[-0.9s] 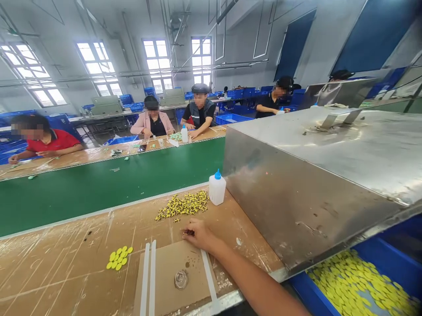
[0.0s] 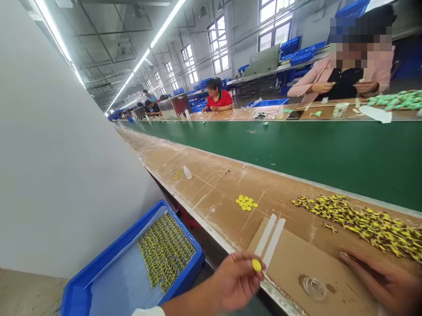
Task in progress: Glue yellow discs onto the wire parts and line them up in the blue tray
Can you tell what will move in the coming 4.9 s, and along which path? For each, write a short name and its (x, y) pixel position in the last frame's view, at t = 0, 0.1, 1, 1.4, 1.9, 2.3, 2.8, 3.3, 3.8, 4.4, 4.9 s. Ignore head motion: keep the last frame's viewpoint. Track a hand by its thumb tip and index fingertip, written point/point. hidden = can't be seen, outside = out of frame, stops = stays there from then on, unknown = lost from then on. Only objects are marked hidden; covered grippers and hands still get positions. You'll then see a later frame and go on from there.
yellow disc: (256, 265) (241, 237) (254, 238) (271, 236) (274, 238) (274, 239) (273, 237) (273, 239) (279, 254) (295, 276) (297, 279)
small yellow and black wire part: hidden hidden (355, 279) (329, 276) (318, 276) (317, 277) (324, 277) (323, 277) (332, 284) (307, 280) (305, 281)
left hand: (254, 263)/(255, 260) (241, 239)/(240, 234) (254, 240)/(252, 233) (275, 242)/(271, 231) (275, 241)/(274, 233) (274, 241)/(274, 234) (274, 241)/(274, 234) (274, 243)/(273, 234) (280, 258)/(279, 248) (296, 279)/(295, 267) (299, 284)/(297, 270)

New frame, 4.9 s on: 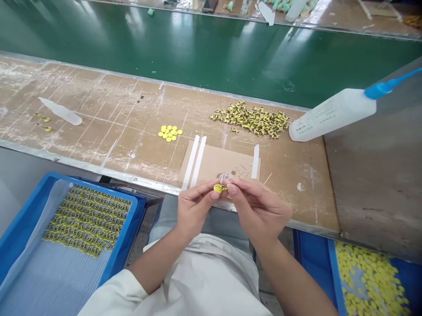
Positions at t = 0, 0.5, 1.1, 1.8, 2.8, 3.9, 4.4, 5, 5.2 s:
yellow disc: (218, 189) (216, 188) (216, 188) (217, 190) (217, 191) (220, 195) (218, 192) (167, 172) (132, 149)
small yellow and black wire part: (224, 188) (222, 189) (221, 188) (221, 190) (220, 191) (222, 195) (222, 192) (171, 168) (136, 146)
left hand: (219, 192)/(217, 180) (218, 193)/(216, 182) (218, 193)/(216, 182) (220, 196)/(216, 183) (221, 198)/(216, 185) (224, 202)/(217, 190) (222, 201)/(217, 187) (170, 176)/(165, 169) (136, 153)/(132, 146)
right hand: (230, 188)/(233, 183) (228, 189)/(232, 184) (227, 190)/(231, 184) (228, 191)/(230, 186) (226, 191)/(226, 188) (228, 196)/(231, 191) (228, 197)/(230, 192) (233, 183)/(232, 174) (257, 174)/(258, 169)

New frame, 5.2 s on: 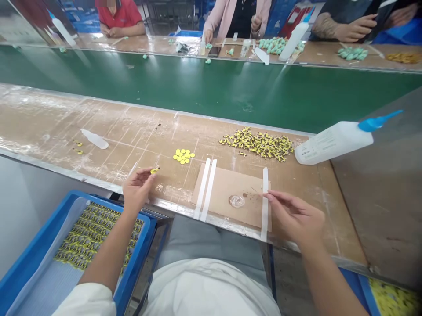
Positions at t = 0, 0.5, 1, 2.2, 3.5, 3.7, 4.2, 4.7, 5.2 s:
yellow disc: (153, 172) (157, 161) stops
small yellow and black wire part: (156, 169) (158, 159) stops
yellow disc: hidden hidden hidden (187, 172) hidden hidden (219, 186) (218, 189) (218, 190)
small yellow and black wire part: hidden hidden hidden (262, 159) (271, 162) (277, 168) (249, 193) (245, 194) (245, 194)
left hand: (157, 175)/(153, 169) (158, 163)/(158, 159) (150, 164)/(151, 156) (186, 175)/(183, 170) unknown
right hand: (269, 198)/(270, 193) (273, 193)/(274, 192) (275, 193)/(276, 191) (261, 161)/(262, 163) (274, 161)/(274, 161) (276, 172)/(277, 166) (252, 196)/(252, 190) (249, 197)/(247, 194) (249, 198)/(248, 194)

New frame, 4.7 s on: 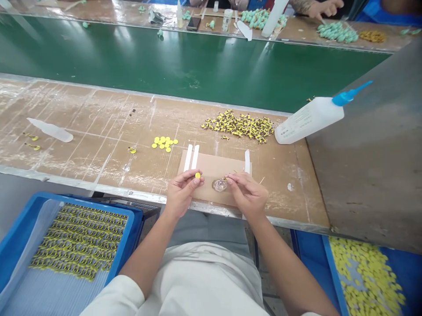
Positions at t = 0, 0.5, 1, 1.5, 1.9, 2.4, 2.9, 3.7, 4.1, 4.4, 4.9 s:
yellow disc: (198, 176) (198, 176) (197, 176) (197, 180) (209, 197) (213, 203) stops
small yellow and black wire part: (226, 178) (225, 178) (224, 179) (232, 182) (225, 194) (220, 204) stops
left hand: (200, 179)/(197, 170) (199, 179)/(198, 171) (199, 179)/(198, 171) (199, 183)/(197, 174) (207, 198)/(209, 190) (211, 206)/(215, 194) (211, 206)/(215, 196) (211, 205)/(214, 195) (212, 206)/(214, 196) stops
right hand: (229, 181)/(227, 178) (230, 181)/(228, 178) (228, 182)/(224, 177) (236, 181)/(237, 176) (232, 195)/(235, 190) (226, 206)/(233, 199) (226, 206)/(230, 200) (224, 206)/(228, 200) stops

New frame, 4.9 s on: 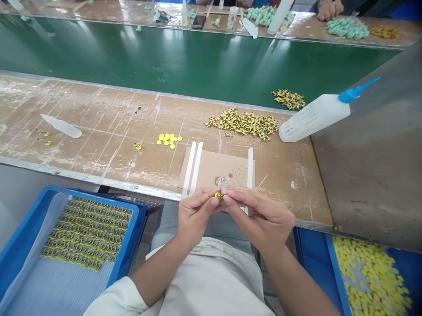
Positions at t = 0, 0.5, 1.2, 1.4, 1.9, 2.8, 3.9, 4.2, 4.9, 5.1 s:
yellow disc: (218, 196) (217, 198) (217, 197) (218, 199) (215, 194) hidden (143, 152) stops
small yellow and black wire part: (221, 197) (219, 198) (219, 197) (220, 200) (217, 194) hidden (141, 150) stops
small heap of yellow and black wire parts: (289, 99) (289, 99) (289, 99) (289, 99) (289, 99) (289, 99) (289, 99) (246, 76) (241, 84) (239, 87)
left hand: (218, 199)/(220, 190) (219, 202)/(218, 190) (220, 201)/(217, 190) (221, 203)/(219, 193) (216, 196)/(216, 189) (45, 220)/(55, 201) (75, 166)/(78, 163) unknown
right hand: (228, 201)/(229, 195) (226, 199)/(226, 196) (226, 198)/(225, 196) (226, 198)/(225, 195) (223, 194)/(221, 188) (155, 155)/(155, 157) (177, 133)/(179, 130) (242, 87)/(251, 82) (232, 88)/(232, 90) (230, 91)/(234, 99)

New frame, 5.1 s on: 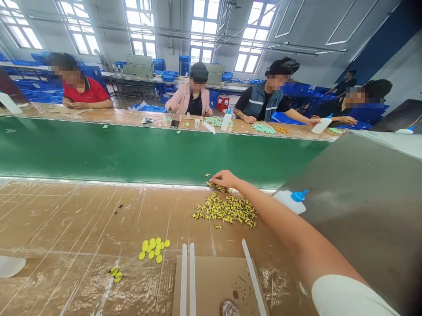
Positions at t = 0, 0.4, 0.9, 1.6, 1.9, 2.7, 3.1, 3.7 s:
small heap of yellow and black wire parts: (219, 187) (220, 187) (218, 190) (218, 194) (220, 194) (226, 202) (229, 203) (237, 213)
large pile of yellow and black wire parts: (226, 210) (226, 210) (226, 210) (223, 213) (223, 212) (220, 218) (222, 220) (227, 224)
right hand: (210, 181)/(214, 185) (220, 166)/(219, 171) (218, 176)/(219, 185) (229, 178)/(223, 181) (228, 183)/(222, 191) (232, 208)/(229, 201) (236, 207)/(235, 200) (239, 214)/(238, 204)

